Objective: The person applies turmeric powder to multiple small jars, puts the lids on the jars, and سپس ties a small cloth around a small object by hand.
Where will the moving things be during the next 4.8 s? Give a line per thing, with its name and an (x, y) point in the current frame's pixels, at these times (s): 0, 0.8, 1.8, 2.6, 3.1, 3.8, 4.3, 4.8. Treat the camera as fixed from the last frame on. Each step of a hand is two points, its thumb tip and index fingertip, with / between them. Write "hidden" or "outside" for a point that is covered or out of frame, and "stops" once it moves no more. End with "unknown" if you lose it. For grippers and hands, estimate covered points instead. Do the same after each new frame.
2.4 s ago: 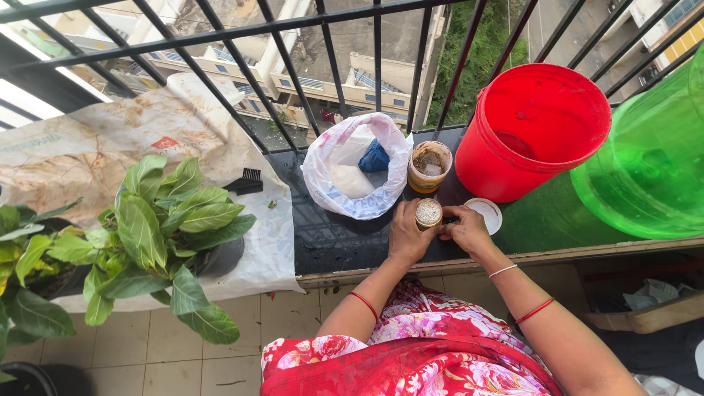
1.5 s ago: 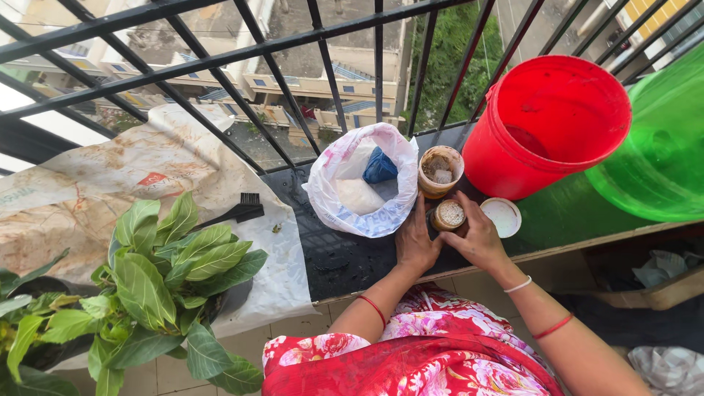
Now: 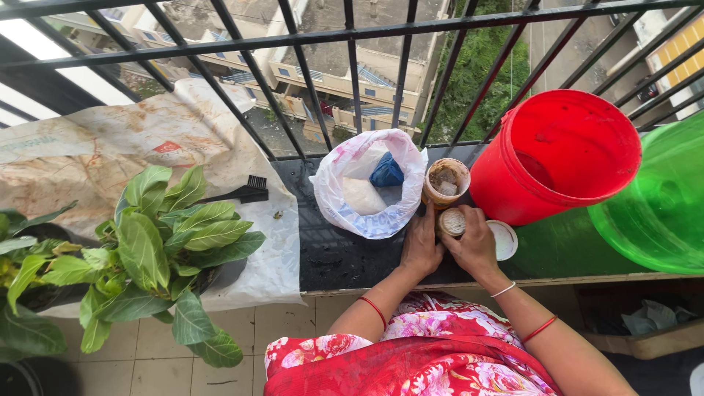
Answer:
clear packet of white powder: (362, 196) (362, 196) (348, 195) (342, 188) (340, 183) (347, 177) (354, 174) (353, 186)
left hand: (440, 244)/(426, 201) (420, 217)/(418, 208) (351, 218)/(328, 189) (339, 213)/(317, 175) (338, 214)/(311, 177) (342, 213)/(315, 175) (349, 219)/(317, 181) (345, 214)/(305, 183)
right hand: (441, 235)/(459, 209) (425, 221)/(430, 222) (353, 211)/(354, 181) (345, 210)/(345, 171) (342, 209)/(344, 173) (350, 195)/(349, 165) (357, 184)/(355, 156) (360, 200)/(354, 169)

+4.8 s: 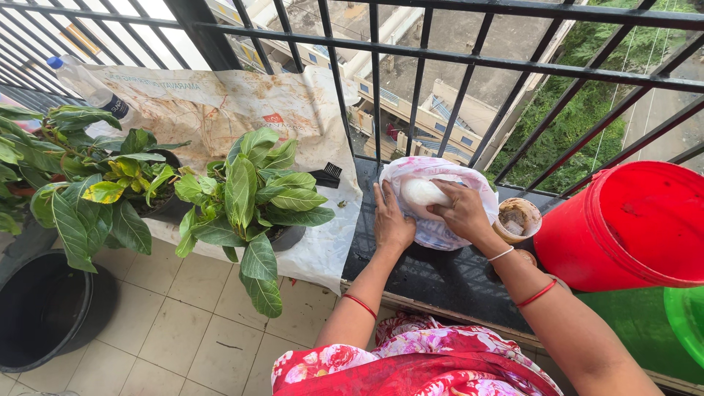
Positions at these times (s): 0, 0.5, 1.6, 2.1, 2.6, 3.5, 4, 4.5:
clear packet of white powder: (425, 196) (429, 182) (448, 210) (433, 237) (426, 247) (430, 258) (443, 255) (454, 231)
white plastic bag with pink stains: (438, 201) (440, 191) (429, 190) stops
left hand: (408, 220)/(381, 180) (439, 226)/(404, 186) (416, 220)/(391, 188) (422, 221)/(424, 221) (410, 237)/(414, 218) (412, 240)/(420, 221) (425, 242)/(431, 218) (425, 228)/(438, 201)
right hand: (428, 210)/(431, 181) (428, 194)/(433, 170) (454, 222)/(458, 206) (449, 261)/(446, 237) (449, 253)/(450, 236) (450, 241)/(453, 241) (465, 242)/(466, 243) (471, 222)/(473, 221)

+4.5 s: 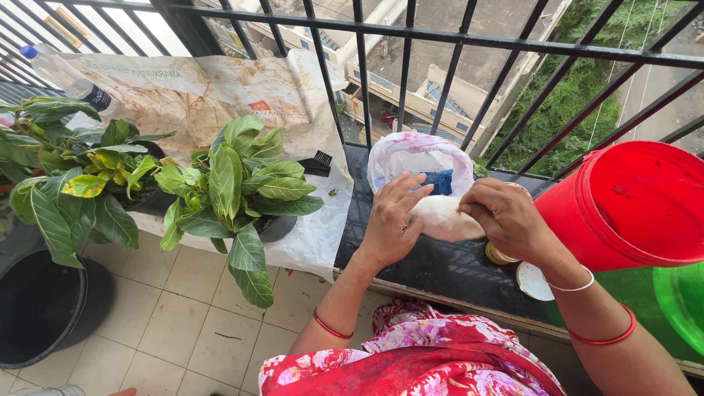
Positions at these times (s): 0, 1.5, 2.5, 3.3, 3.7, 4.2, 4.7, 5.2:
clear packet of white powder: (445, 218) (449, 237) (442, 235) (448, 245) (450, 249) (449, 248) (453, 251) (447, 250)
left hand: (417, 216)/(430, 188) (450, 219)/(459, 206) (433, 222)/(434, 218) (457, 230)/(452, 223) (453, 232)/(448, 218) (449, 236)/(433, 210) (451, 236)/(434, 208) (436, 229)/(431, 216)
right hand: (463, 209)/(466, 207) (464, 213)/(468, 213) (453, 225)/(456, 230) (462, 228)/(457, 230) (460, 236)/(464, 223) (466, 240)/(465, 239) (463, 237)/(461, 232) (454, 232)/(456, 225)

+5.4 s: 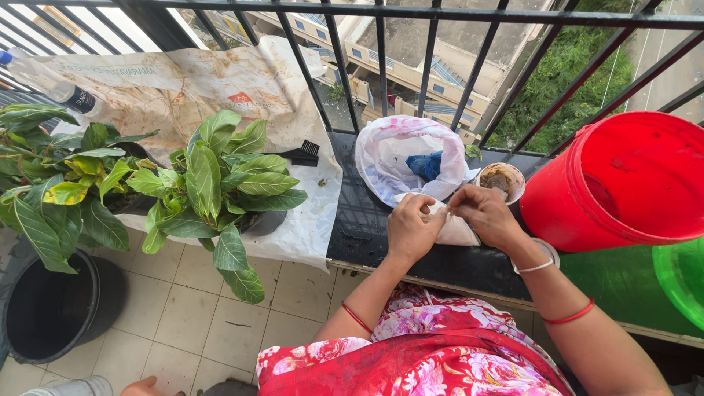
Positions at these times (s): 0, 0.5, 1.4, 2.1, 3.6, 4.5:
clear packet of white powder: (449, 225) (458, 225) (463, 223) (468, 222) (449, 225) (449, 225)
left hand: (442, 213)/(431, 206) (450, 207)/(445, 210) (456, 206)/(449, 211) (470, 215)/(451, 222) (441, 203)/(435, 205) (415, 192)/(413, 190)
right hand: (455, 212)/(453, 209) (470, 223)/(469, 215) (473, 233)/(468, 216) (475, 209)/(474, 190) (453, 190)/(446, 184) (437, 150)/(426, 150)

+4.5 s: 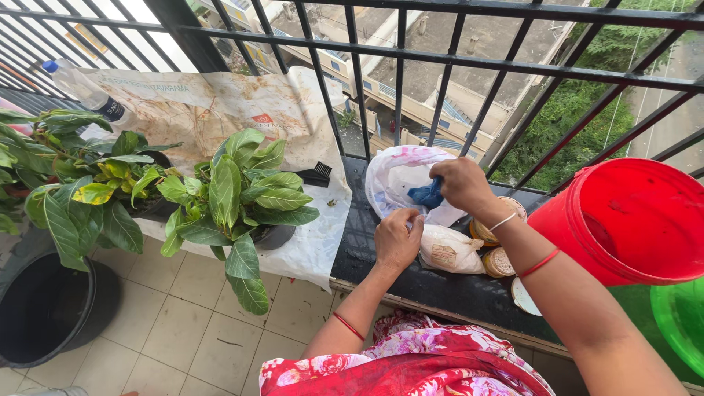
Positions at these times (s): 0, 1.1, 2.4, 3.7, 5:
small blue plastic bag: (427, 194) (402, 175) (393, 237) (393, 240) (399, 239)
white plastic bag with pink stains: (409, 183) (392, 178) (384, 181) stops
left hand: (421, 217)/(418, 215) (430, 211)/(432, 186) (411, 256)/(382, 213) (418, 266)/(390, 230) (412, 260)/(387, 220)
right hand: (443, 179)/(432, 178) (426, 161)/(424, 150) (401, 211)/(395, 205) (411, 260)/(415, 252) (416, 266)/(425, 269)

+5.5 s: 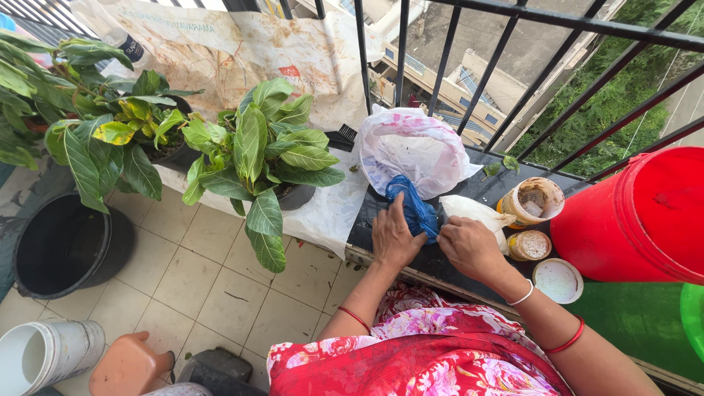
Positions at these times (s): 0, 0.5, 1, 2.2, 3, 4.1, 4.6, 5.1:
small blue plastic bag: (415, 208) (414, 201) (414, 202) (427, 215) (413, 217) (405, 211) (412, 224) (414, 225)
left hand: (428, 234)/(399, 192) (425, 238)/(404, 203) (427, 235)/(418, 212) (412, 223)/(421, 210) (407, 211)/(404, 208) (405, 230)/(410, 217) (409, 219)/(408, 217) (407, 220)/(414, 206)
right hand: (437, 241)/(447, 243) (415, 236)/(432, 233) (424, 231)/(431, 236) (426, 226)/(436, 234) (424, 224)/(430, 223) (423, 224)/(431, 224) (428, 229)/(436, 229) (430, 229)/(435, 225)

